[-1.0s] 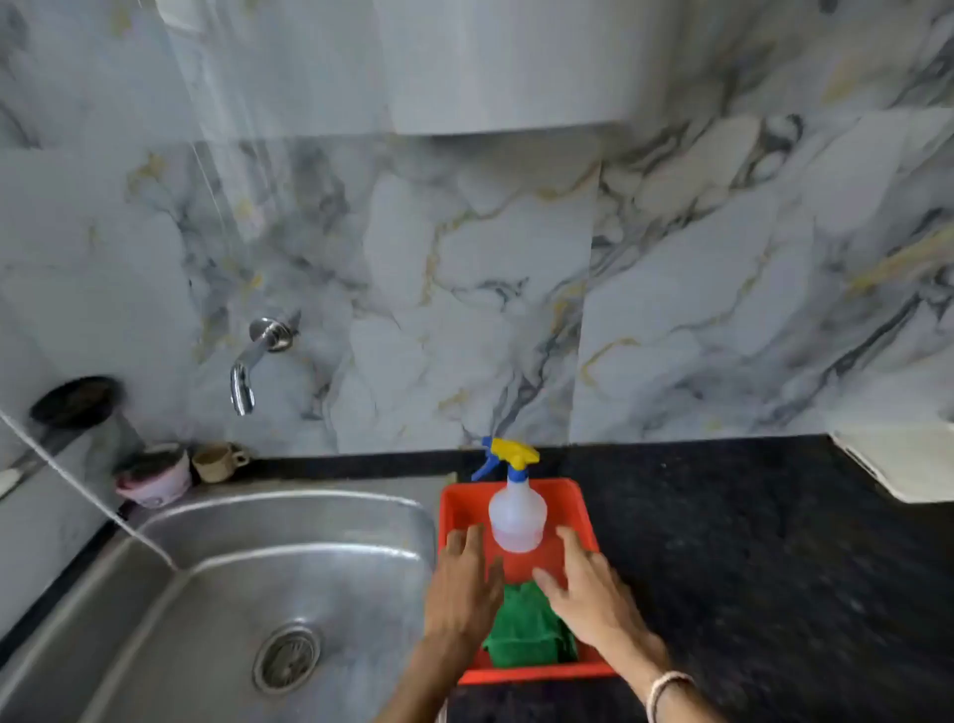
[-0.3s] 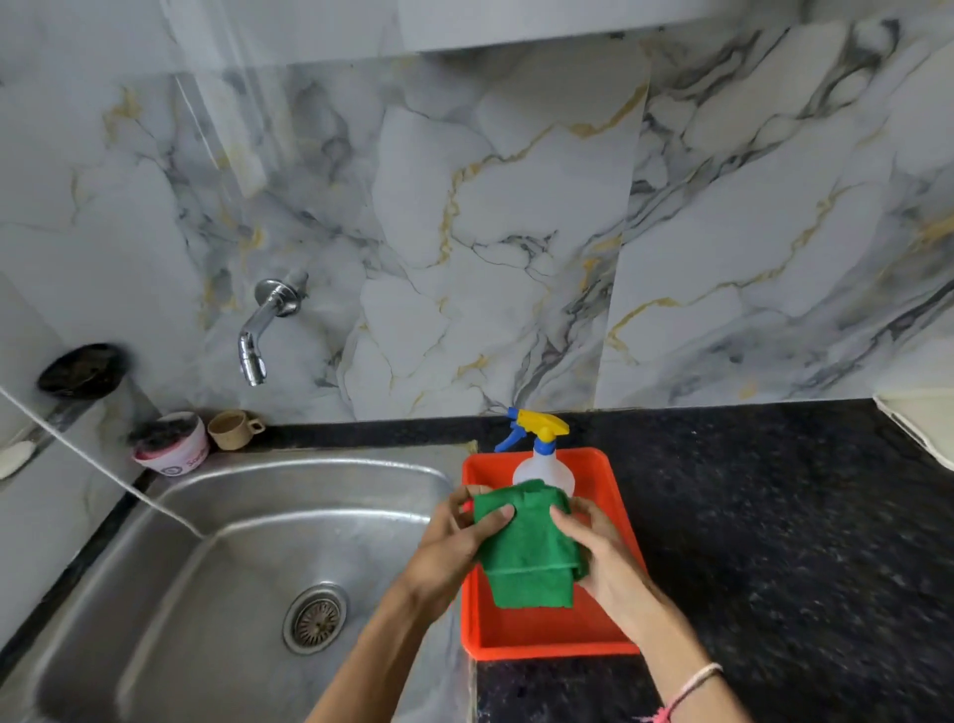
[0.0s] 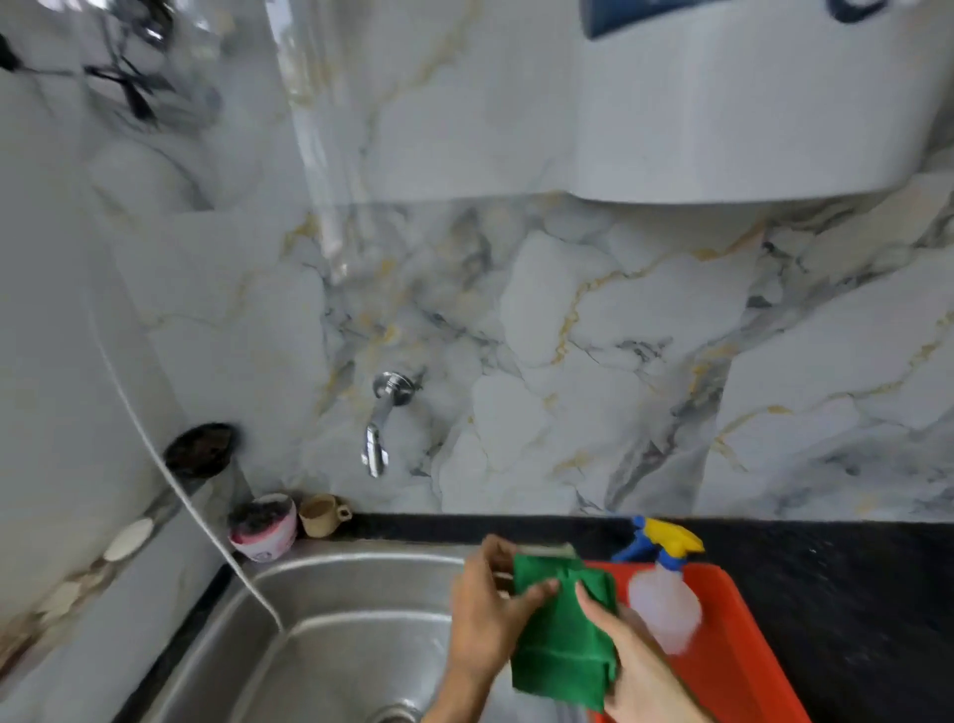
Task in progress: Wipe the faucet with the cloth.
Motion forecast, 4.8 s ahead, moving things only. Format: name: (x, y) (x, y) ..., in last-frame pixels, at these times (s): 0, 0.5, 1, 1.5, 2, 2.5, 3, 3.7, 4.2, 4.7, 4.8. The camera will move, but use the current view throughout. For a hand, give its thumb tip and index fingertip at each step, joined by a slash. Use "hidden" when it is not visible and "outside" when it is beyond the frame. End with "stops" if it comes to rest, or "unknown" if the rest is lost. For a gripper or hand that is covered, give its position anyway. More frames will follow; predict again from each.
green cloth: (563, 631) (454, 440) (378, 390) (347, 399) (370, 415) (338, 380) (359, 401) (392, 423) (363, 456) (347, 413) (351, 436)
left hand: (555, 588)/(525, 574) (325, 328)/(309, 299) (343, 316)/(322, 278) stops
right hand: (561, 594)/(543, 588) (458, 461)/(470, 426) (417, 415)/(385, 384) (347, 408)/(350, 409) (380, 424)/(377, 416) (324, 379)/(359, 381) (357, 426)/(361, 398) (422, 390)/(390, 410) (392, 418)/(367, 439) (341, 428)/(356, 390) (352, 448)/(355, 417)

